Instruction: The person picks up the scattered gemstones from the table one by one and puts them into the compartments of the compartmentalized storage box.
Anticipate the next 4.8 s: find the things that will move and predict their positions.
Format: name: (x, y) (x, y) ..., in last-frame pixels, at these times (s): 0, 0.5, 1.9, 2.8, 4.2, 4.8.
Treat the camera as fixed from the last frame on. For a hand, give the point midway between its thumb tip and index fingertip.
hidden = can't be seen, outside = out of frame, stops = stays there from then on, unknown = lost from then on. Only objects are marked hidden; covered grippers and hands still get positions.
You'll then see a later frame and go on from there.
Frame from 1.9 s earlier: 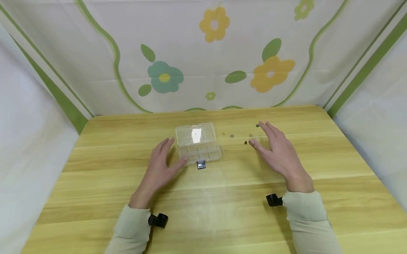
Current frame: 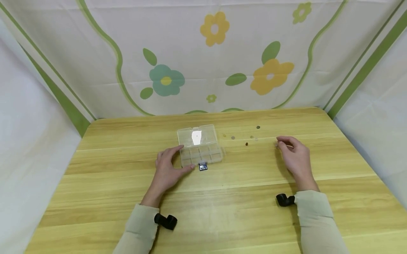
pale translucent gemstone: hidden (276, 145) (275, 146) (276, 145) (226, 150) (211, 153)
right hand: (281, 140) (278, 144) (277, 147) (279, 145) (228, 150) (212, 153)

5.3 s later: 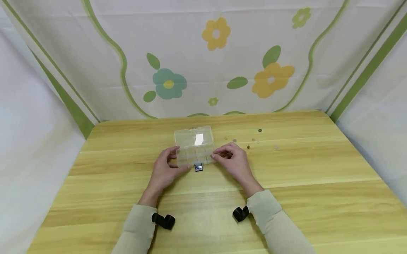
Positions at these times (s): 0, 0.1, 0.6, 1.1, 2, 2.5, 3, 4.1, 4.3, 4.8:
dark red gemstone: (248, 147) (248, 147) (248, 147) (248, 147) (248, 147) (248, 147) (248, 147) (245, 147) (244, 147) (234, 149)
right hand: (213, 155) (213, 156) (213, 156) (232, 147) (250, 146) (250, 146) (250, 146) (247, 147) (246, 147) (236, 149)

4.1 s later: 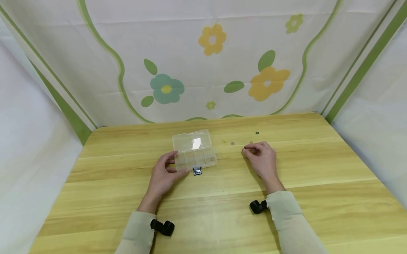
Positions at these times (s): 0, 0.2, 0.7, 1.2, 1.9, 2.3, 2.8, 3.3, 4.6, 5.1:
dark red gemstone: (243, 150) (242, 150) (232, 151) (228, 149) (216, 148) (212, 148) stops
right hand: (245, 150) (244, 150) (234, 151) (229, 149) (217, 148) (213, 148) stops

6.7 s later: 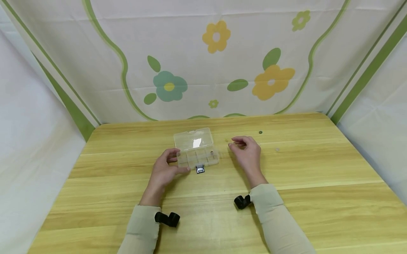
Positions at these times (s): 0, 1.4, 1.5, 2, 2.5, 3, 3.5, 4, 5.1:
gray gemstone: hidden (232, 145) (232, 146) (230, 144) (221, 145) (213, 147) (207, 152) (205, 154) (204, 156)
right hand: (232, 142) (234, 145) (234, 145) (231, 144) (220, 145) (213, 148) (206, 152) (204, 155) (204, 157)

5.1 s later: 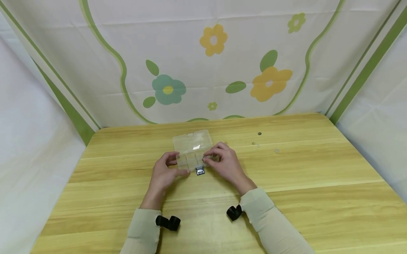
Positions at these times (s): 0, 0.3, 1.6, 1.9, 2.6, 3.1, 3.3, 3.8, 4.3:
right hand: (203, 159) (203, 159) (205, 159) (206, 159) (205, 158) (208, 154) (213, 150) (225, 145) (226, 143)

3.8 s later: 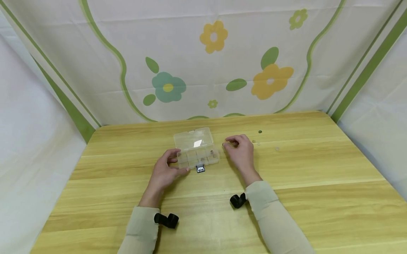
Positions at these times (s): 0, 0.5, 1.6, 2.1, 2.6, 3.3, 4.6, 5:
yellow gemstone: hidden hidden (225, 141) (224, 139) (222, 139) (214, 141) (208, 148) (208, 148)
right hand: (225, 143) (226, 141) (226, 141) (225, 139) (223, 138) (215, 141) (209, 149) (209, 148)

